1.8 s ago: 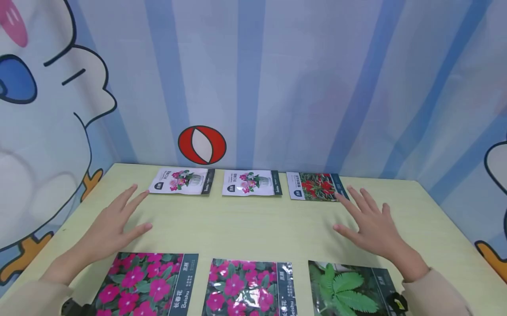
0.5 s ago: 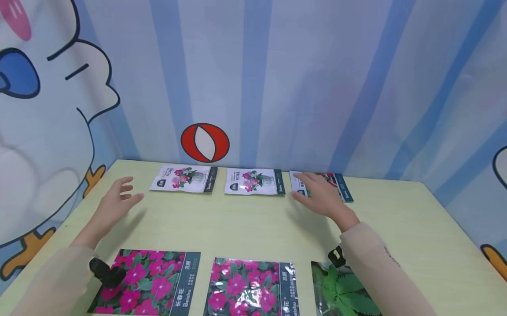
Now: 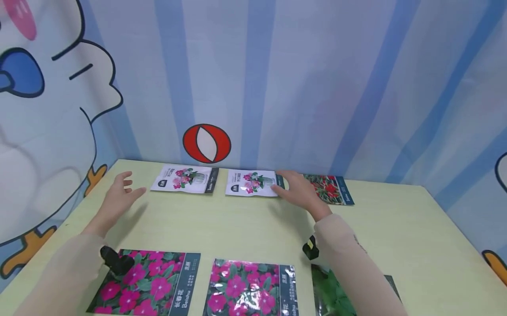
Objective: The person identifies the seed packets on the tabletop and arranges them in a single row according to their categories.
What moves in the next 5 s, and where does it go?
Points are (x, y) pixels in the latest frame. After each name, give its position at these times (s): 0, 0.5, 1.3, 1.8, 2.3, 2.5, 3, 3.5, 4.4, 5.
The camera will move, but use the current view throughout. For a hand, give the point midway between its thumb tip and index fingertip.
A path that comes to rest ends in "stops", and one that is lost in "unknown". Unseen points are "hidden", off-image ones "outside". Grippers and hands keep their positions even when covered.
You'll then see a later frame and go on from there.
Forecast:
white seed packet with potted pink flowers: (185, 179) (185, 179) (185, 179) (187, 180) (185, 183) (182, 185) (187, 184) (198, 176) (195, 174) (180, 195)
left hand: (147, 177) (152, 175) (163, 175) (166, 174) (163, 176) (161, 177) (166, 176) unknown
right hand: (271, 178) (255, 169) (229, 169) (219, 176) (219, 178) (215, 180) (220, 179) (229, 178) (213, 184) (207, 188)

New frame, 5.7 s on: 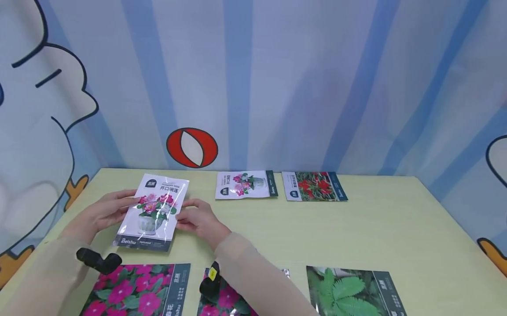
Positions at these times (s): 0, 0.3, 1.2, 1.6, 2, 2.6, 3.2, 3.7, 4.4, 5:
white seed packet with potted pink flowers: (154, 211) (149, 219) (140, 225) stops
left hand: (149, 192) (147, 203) (134, 209) (136, 201) (153, 190) (182, 185) (202, 183) (215, 181) stops
right hand: (183, 207) (179, 216) (172, 217) (175, 220) (184, 214) (229, 189) (255, 177) (275, 176) (272, 178) (274, 173)

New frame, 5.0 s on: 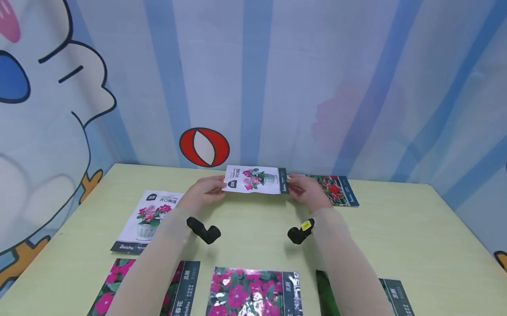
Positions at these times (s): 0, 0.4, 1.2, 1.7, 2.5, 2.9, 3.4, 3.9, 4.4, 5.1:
white seed packet with potted pink flowers: (255, 179) (253, 176) (247, 179) (245, 190) (230, 209) (218, 215) (208, 218) (199, 221) stops
left hand: (228, 180) (229, 176) (240, 174) (239, 181) (226, 197) (209, 196) (199, 200) (191, 205) (191, 206) (190, 197)
right hand: (283, 175) (281, 173) (261, 185) (266, 187) (252, 196) (243, 202) (233, 206) (225, 209) stops

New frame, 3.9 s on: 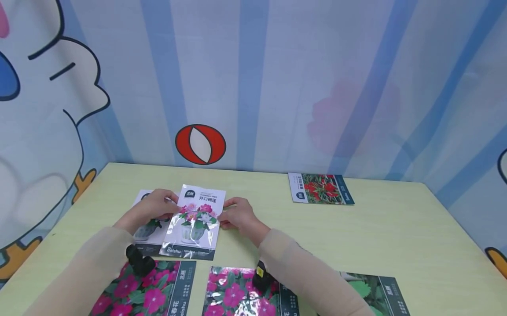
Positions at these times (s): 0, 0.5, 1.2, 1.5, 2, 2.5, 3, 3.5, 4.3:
left hand: (187, 204) (187, 205) (186, 196) (192, 195) (208, 195) (231, 197) (248, 201) (266, 197) (274, 176)
right hand: (222, 208) (222, 209) (223, 209) (225, 208) (247, 210) (273, 218) (300, 215) (330, 196) (348, 183)

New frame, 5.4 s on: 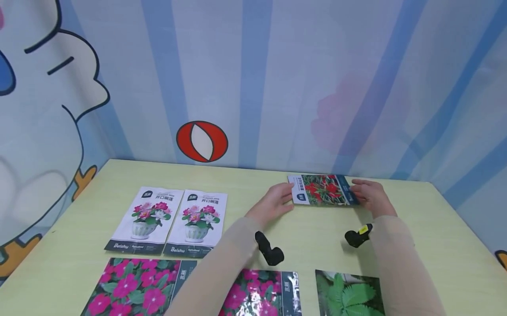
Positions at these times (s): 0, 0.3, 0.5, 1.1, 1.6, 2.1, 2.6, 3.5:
red flower seed packet: (322, 190) (318, 191) (308, 189) (287, 181) (278, 183) (273, 201) (258, 209) hidden
left hand: (289, 184) (285, 190) (283, 191) (270, 176) (265, 177) (262, 188) (249, 190) unknown
right hand: (343, 182) (335, 182) (330, 181) (298, 191) (291, 191) (287, 192) (275, 203) unknown

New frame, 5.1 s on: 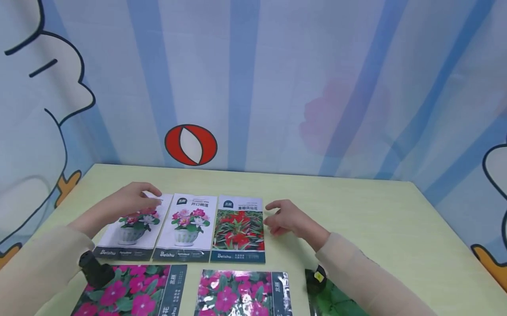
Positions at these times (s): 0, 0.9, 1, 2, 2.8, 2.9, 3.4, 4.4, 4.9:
magenta periwinkle seed packet: (130, 294) (130, 294) (130, 294) (130, 294) (119, 293) (119, 292) (116, 279) (176, 248) hidden
right hand: (263, 211) (219, 245) (215, 245) (187, 267) (187, 266) (187, 267) (186, 261) (203, 249) unknown

